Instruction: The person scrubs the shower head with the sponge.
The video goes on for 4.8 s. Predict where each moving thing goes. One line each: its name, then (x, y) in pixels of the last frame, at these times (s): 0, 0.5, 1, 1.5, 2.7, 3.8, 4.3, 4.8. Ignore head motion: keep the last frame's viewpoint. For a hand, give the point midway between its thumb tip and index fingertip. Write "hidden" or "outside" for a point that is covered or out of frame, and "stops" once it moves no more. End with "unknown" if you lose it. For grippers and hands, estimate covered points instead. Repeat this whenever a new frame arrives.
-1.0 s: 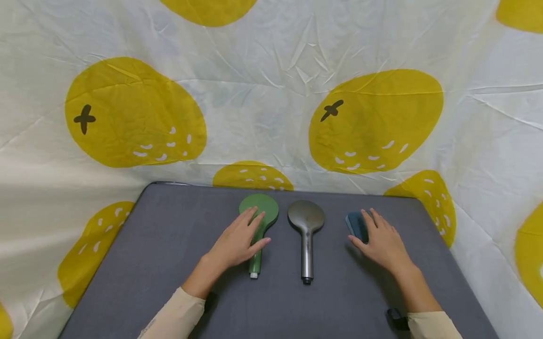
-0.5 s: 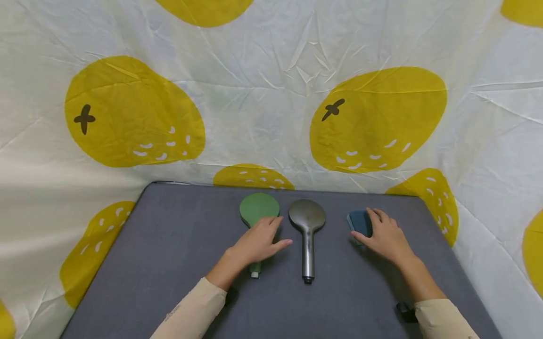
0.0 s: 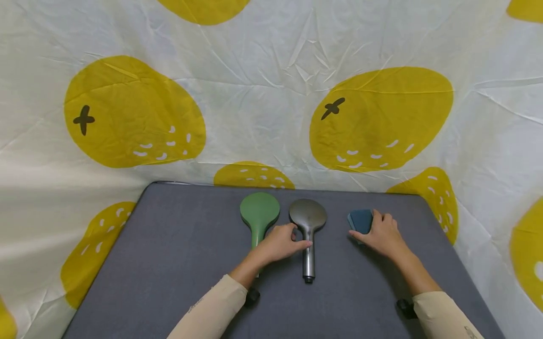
silver-gray shower head: (308, 225) (308, 225) (308, 224) (308, 225) (295, 199) (289, 195) (286, 194) (297, 185)
blue sponge: (361, 221) (361, 221) (362, 221) (361, 224) (361, 221) (332, 199) (310, 204) (298, 209)
left hand: (309, 237) (316, 248) (315, 249) (314, 249) (301, 229) (295, 228) (298, 228) (301, 232)
right hand: (369, 223) (371, 225) (372, 227) (372, 230) (371, 224) (340, 203) (321, 212) (306, 219)

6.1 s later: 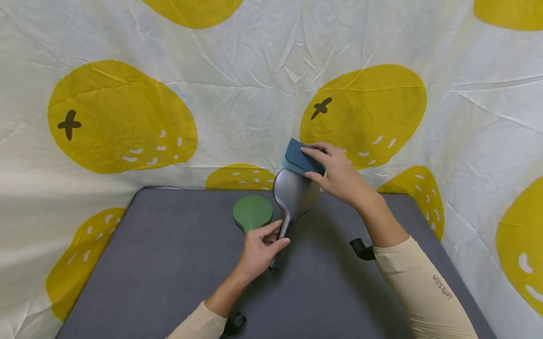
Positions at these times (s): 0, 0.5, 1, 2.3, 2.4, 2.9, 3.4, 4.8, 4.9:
silver-gray shower head: (293, 202) (293, 203) (292, 182) (279, 193) (274, 187) (278, 191) stops
blue sponge: (303, 159) (296, 181) (295, 204) (300, 183) (294, 193) (301, 185) (309, 161) (307, 174) (309, 170)
left hand: (292, 231) (296, 225) (296, 220) (290, 219) (289, 218) (287, 217) (285, 213) (287, 216) (288, 217)
right hand: (309, 163) (304, 188) (303, 213) (307, 191) (302, 202) (307, 193) (316, 169) (314, 183) (317, 179)

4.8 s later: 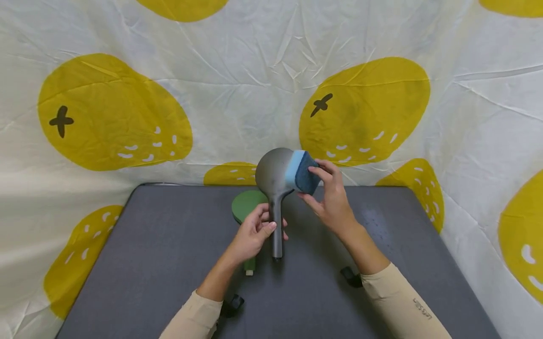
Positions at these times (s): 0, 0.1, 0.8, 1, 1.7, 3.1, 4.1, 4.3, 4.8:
silver-gray shower head: (277, 187) (277, 188) (272, 185) (271, 182) (274, 192) (284, 207) (287, 193) (285, 191) (281, 187)
blue sponge: (304, 172) (306, 168) (290, 199) (289, 198) (298, 180) (285, 184) (291, 168) (300, 154) (295, 161)
right hand: (311, 181) (314, 178) (300, 207) (298, 208) (305, 189) (293, 196) (297, 178) (304, 164) (301, 170)

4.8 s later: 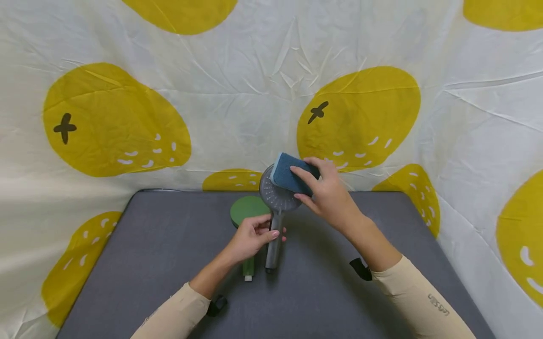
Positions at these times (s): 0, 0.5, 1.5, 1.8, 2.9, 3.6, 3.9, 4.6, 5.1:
silver-gray shower head: (279, 200) (278, 177) (276, 198) (274, 197) (273, 180) (270, 195) (271, 199) (262, 193) (269, 196)
blue sponge: (294, 175) (280, 200) (293, 166) (298, 174) (286, 204) (296, 173) (300, 168) (282, 201) (292, 183)
right hand: (299, 184) (286, 211) (299, 176) (303, 183) (292, 213) (302, 181) (305, 177) (292, 211) (301, 192)

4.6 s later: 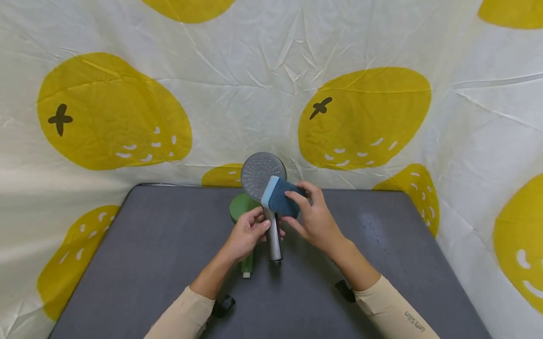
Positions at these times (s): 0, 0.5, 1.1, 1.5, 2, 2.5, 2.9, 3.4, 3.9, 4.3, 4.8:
silver-gray shower head: (262, 189) (269, 192) (264, 187) (270, 189) (276, 191) (271, 187) (269, 186) (277, 190) (286, 188) (283, 183) (284, 184)
blue sponge: (282, 197) (293, 179) (282, 198) (294, 186) (303, 162) (305, 170) (305, 182) (312, 172) (312, 161) (318, 166) (315, 160)
left hand: (280, 215) (282, 219) (283, 215) (285, 216) (283, 217) (275, 210) (268, 208) (267, 210) (274, 205) stops
right hand: (292, 207) (302, 188) (293, 207) (303, 194) (312, 171) (313, 175) (314, 186) (321, 174) (321, 167) stops

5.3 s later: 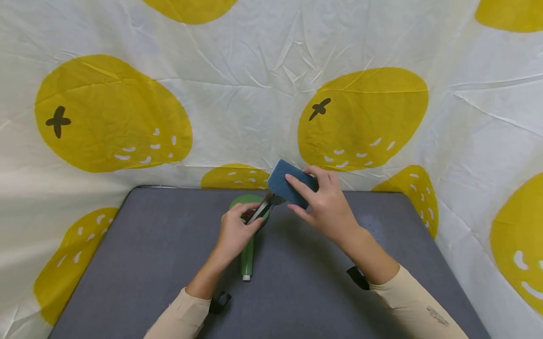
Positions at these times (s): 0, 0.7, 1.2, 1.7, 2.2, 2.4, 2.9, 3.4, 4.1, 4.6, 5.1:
silver-gray shower head: (271, 200) (296, 179) (280, 195) (287, 172) (287, 174) (286, 168) (267, 180) (262, 182) (255, 185) (258, 190) (261, 195)
blue sponge: (291, 184) (278, 196) (296, 167) (279, 190) (282, 197) (285, 192) (305, 184) (314, 192) (318, 203) (319, 207) (318, 208)
left hand: (267, 213) (274, 214) (273, 212) (273, 212) (274, 211) (275, 209) (267, 205) (267, 202) (258, 194) (256, 188) (260, 193)
right hand: (293, 194) (284, 206) (298, 177) (283, 203) (286, 208) (291, 202) (308, 194) (320, 202) (325, 213) (325, 216) (324, 218)

